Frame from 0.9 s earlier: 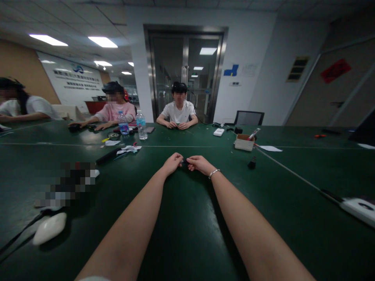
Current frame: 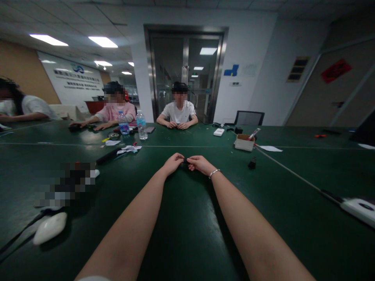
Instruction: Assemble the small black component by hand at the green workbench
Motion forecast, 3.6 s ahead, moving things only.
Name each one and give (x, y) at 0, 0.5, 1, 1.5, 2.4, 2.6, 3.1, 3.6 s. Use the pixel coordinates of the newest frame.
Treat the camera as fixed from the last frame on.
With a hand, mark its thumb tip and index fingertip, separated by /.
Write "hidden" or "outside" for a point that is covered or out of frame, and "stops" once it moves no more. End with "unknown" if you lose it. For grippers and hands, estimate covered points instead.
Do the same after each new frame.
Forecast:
right hand: (186, 160)/(186, 162) (186, 160)/(186, 162) (186, 160)/(187, 162) (186, 159)/(187, 162) (188, 156)/(187, 156) stops

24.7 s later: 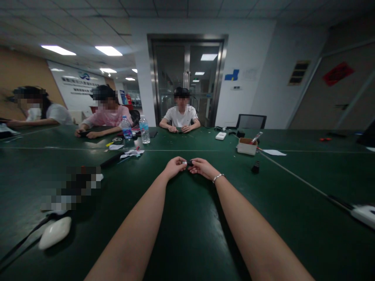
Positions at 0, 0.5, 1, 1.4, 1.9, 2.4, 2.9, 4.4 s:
left hand: (188, 164)/(186, 162) (187, 162)/(185, 162) (187, 161)/(185, 164) (187, 160)/(185, 165) (186, 159)/(184, 168) (183, 157)/(183, 168) (186, 161)/(185, 159) (185, 159)/(182, 168)

